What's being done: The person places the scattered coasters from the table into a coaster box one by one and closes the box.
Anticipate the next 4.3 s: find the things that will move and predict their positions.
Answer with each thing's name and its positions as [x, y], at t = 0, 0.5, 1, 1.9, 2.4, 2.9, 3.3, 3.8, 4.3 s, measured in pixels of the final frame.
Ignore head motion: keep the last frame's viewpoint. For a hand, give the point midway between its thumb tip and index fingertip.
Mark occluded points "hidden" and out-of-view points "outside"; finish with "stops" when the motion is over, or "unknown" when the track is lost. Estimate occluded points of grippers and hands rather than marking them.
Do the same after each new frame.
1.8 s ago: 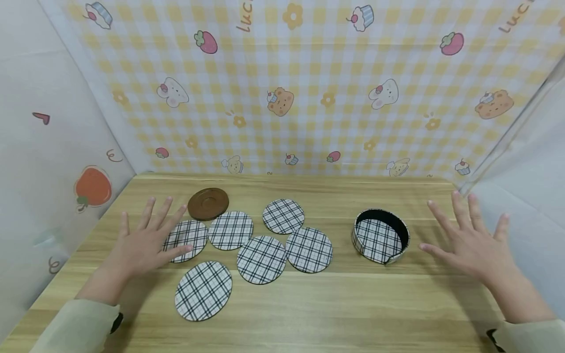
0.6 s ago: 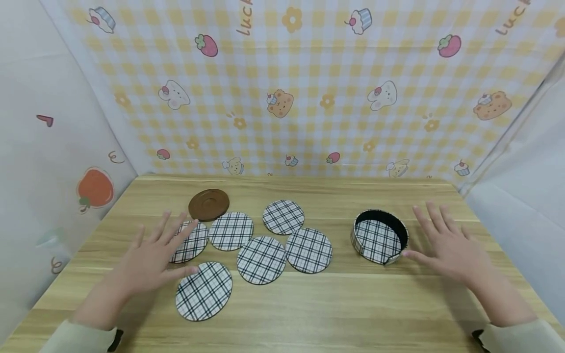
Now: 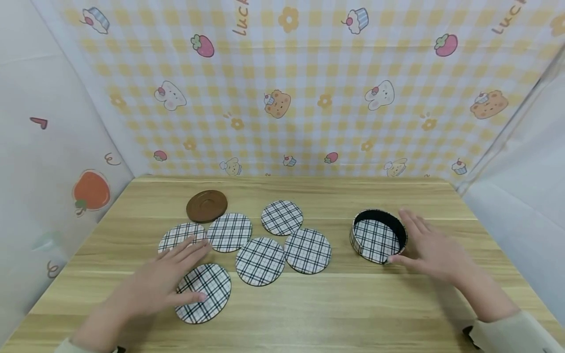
black-and-white plaid coaster: [203, 292] [203, 292] [205, 294] [207, 293] [218, 285] [237, 276] [258, 270] [281, 262] [307, 255]
left hand: [205, 272] [213, 294] [210, 297] [210, 297] [220, 289] [239, 280] [259, 273] [284, 265] [308, 260]

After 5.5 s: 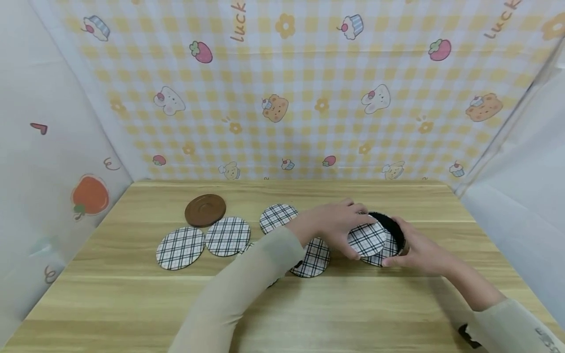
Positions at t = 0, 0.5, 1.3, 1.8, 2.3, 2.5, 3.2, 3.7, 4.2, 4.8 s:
black-and-white plaid coaster: [365, 236] [381, 238] [381, 241] [375, 241] stops
left hand: [368, 240] [386, 241] [387, 242] [367, 238] [334, 231] [314, 232] [261, 260] [256, 267] stops

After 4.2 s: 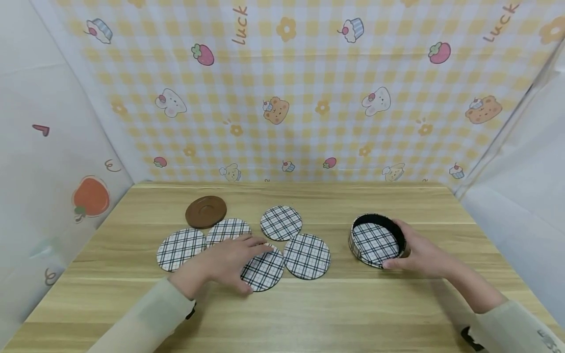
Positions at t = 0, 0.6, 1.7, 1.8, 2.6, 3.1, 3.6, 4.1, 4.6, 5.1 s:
black-and-white plaid coaster: [262, 268] [262, 268] [286, 260] [289, 259] [328, 247] [352, 238] [372, 236] [379, 236] [381, 237] [379, 243]
left hand: [259, 271] [259, 272] [282, 264] [286, 263] [326, 251] [350, 242] [370, 239] [377, 239] stops

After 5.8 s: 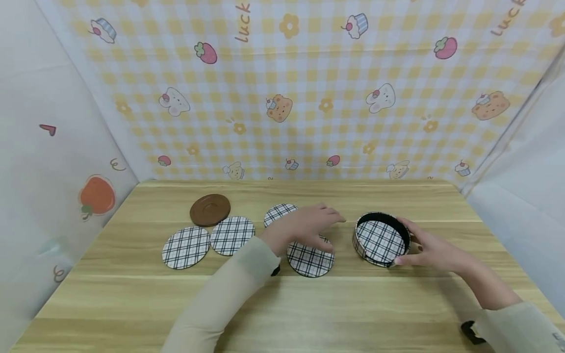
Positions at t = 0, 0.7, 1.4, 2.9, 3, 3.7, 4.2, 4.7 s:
black-and-white plaid coaster: [310, 257] [310, 257] [315, 258] [337, 247] [340, 245] [369, 234] [383, 233] [387, 235]
left hand: [339, 238] [312, 258] [313, 262] [335, 251] [337, 249] [366, 238] [382, 236] [387, 237]

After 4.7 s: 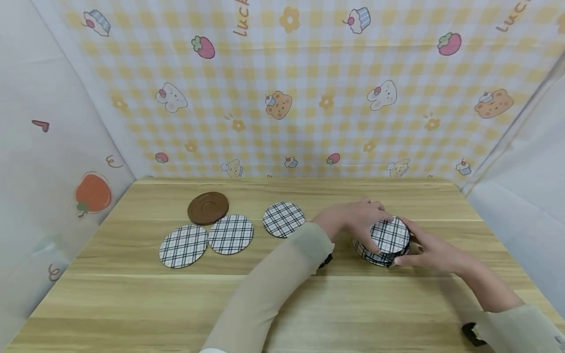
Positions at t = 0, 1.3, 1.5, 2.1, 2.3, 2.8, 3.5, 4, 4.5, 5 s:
black-and-white plaid coaster: [283, 220] [283, 220] [283, 220] [283, 220] [283, 220] [287, 223] [287, 224] [288, 226] [296, 226] [303, 227]
left hand: [388, 237] [366, 231] [352, 225] [297, 218] [288, 220] [284, 223] [284, 224] [283, 226] [290, 226] [298, 229]

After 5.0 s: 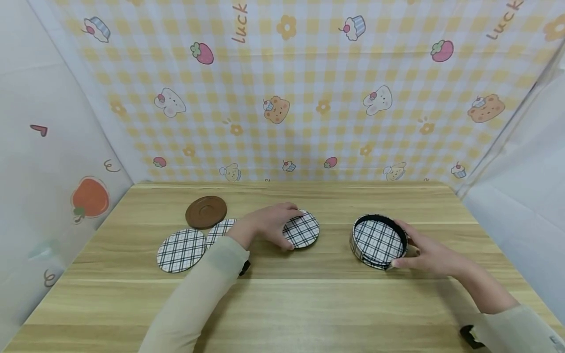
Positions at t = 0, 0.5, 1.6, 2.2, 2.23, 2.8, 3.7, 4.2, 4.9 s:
black-and-white plaid coaster: [300, 229] [313, 228] [354, 230] [382, 236] [383, 236] [385, 238] [381, 241] stops
left hand: [296, 231] [309, 231] [350, 231] [379, 239] [379, 239] [382, 241] [381, 237] [347, 226] [294, 219]

